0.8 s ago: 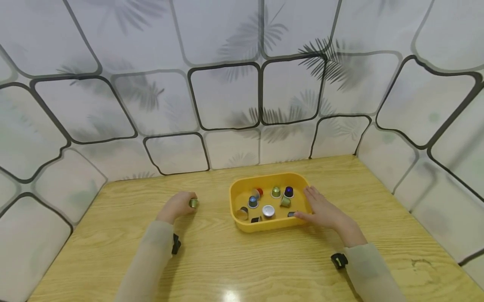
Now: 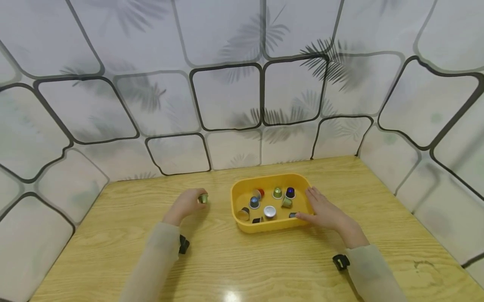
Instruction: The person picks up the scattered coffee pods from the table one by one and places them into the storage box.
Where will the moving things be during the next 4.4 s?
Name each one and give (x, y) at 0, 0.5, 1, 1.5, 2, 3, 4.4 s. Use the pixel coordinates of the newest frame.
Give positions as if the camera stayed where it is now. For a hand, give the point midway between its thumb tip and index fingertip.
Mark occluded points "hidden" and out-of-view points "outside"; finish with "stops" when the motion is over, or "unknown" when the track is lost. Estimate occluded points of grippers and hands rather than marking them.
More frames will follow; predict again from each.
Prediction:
light green metallic coffee pod: (203, 199) (217, 193) (231, 192) (241, 193) (245, 197) hidden hidden
left hand: (207, 201) (222, 195) (235, 193) (244, 195) (247, 200) (245, 200) unknown

